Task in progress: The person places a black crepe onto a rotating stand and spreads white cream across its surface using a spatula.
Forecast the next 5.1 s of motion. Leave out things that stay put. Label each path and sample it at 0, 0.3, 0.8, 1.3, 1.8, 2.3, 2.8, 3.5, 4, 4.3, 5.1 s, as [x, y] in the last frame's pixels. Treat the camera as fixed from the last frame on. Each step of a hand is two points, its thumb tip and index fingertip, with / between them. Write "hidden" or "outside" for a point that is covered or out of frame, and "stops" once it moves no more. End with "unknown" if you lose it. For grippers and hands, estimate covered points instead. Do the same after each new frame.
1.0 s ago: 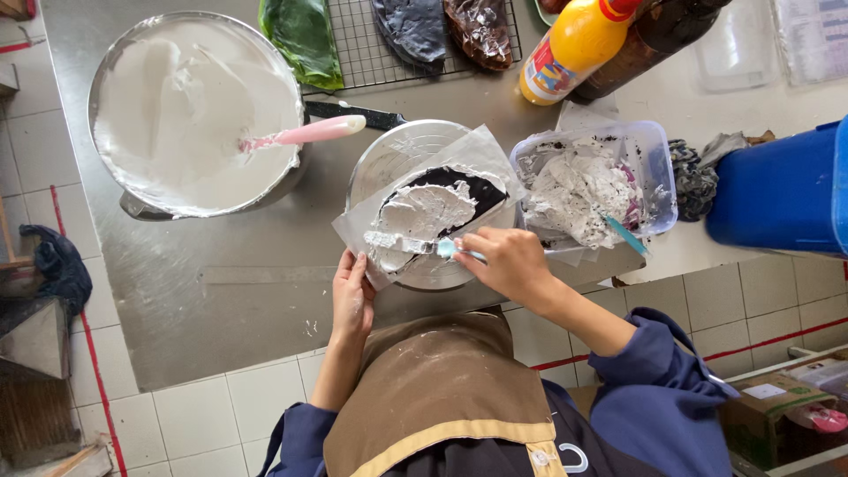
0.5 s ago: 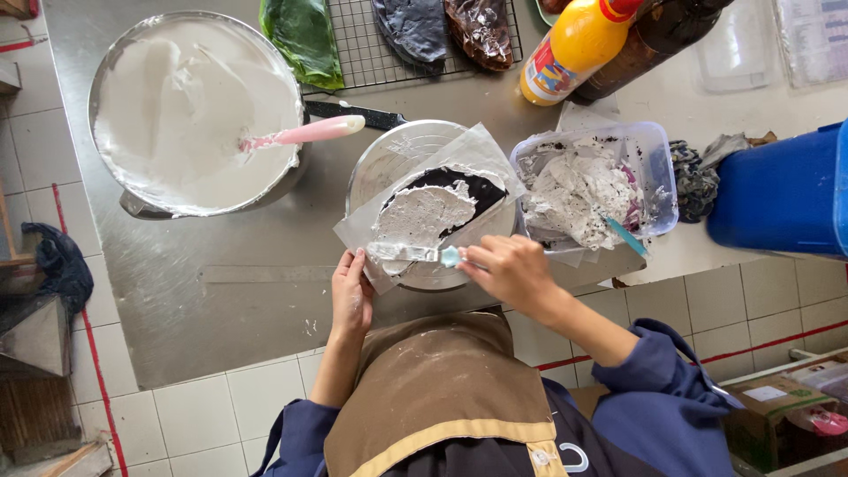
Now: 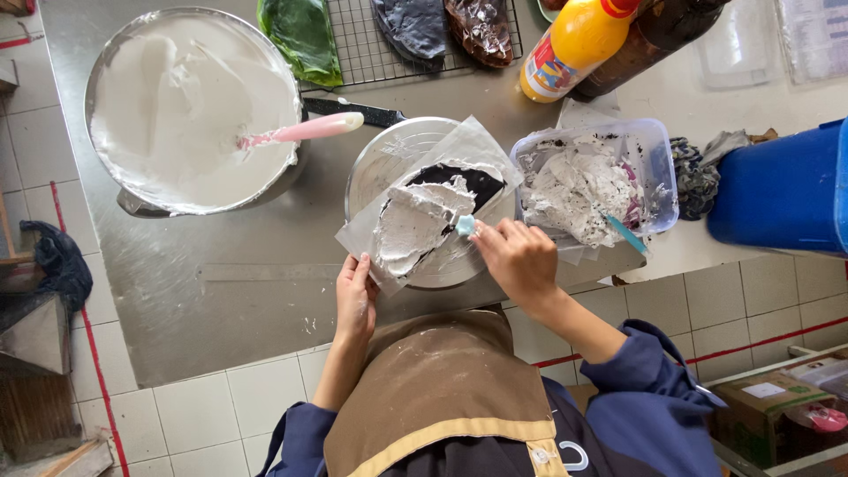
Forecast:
offset spatula with light blue handle: [456, 221] [457, 217] [449, 231] [478, 204] [485, 204] [485, 202] [498, 199] [497, 215] [518, 211] [451, 269] [452, 265]
left hand: [363, 257]/[373, 248] [368, 262]/[378, 254] [376, 271]/[388, 263] [395, 285]/[404, 281] [405, 290]/[412, 291] [406, 290]/[414, 292] [406, 291]/[415, 293] [376, 271]/[384, 268] [361, 266]/[373, 261] stops
right hand: [472, 241]/[480, 231] [473, 238]/[480, 229] [465, 247]/[477, 246] [490, 221]/[500, 215] [496, 223]/[508, 220] [498, 221]/[511, 217] [511, 217]/[522, 214] [508, 234]/[519, 234] [533, 228]/[542, 230] [468, 285]/[474, 278] [471, 281]/[480, 277]

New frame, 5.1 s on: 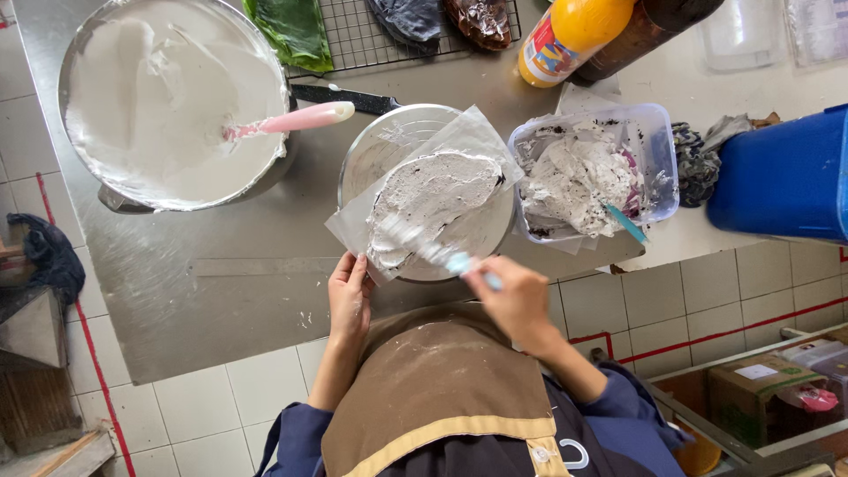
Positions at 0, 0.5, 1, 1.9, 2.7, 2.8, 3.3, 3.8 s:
offset spatula with light blue handle: [448, 257] [433, 260] [440, 222] [433, 251] [443, 214] [447, 210] [474, 220] [500, 210]
left hand: [360, 256]/[369, 247] [355, 255]/[364, 245] [350, 253]/[359, 246] [342, 244]/[345, 244] [345, 250]/[351, 252] [346, 254]/[352, 256] [349, 260]/[352, 260] [350, 251]/[354, 248]
right hand: [468, 274]/[476, 269] [453, 276]/[463, 270] [456, 238]/[468, 234] [454, 264]/[459, 252] [460, 234]/[469, 227] [462, 229]/[471, 220] [487, 242]/[498, 231] [509, 229]/[520, 227]

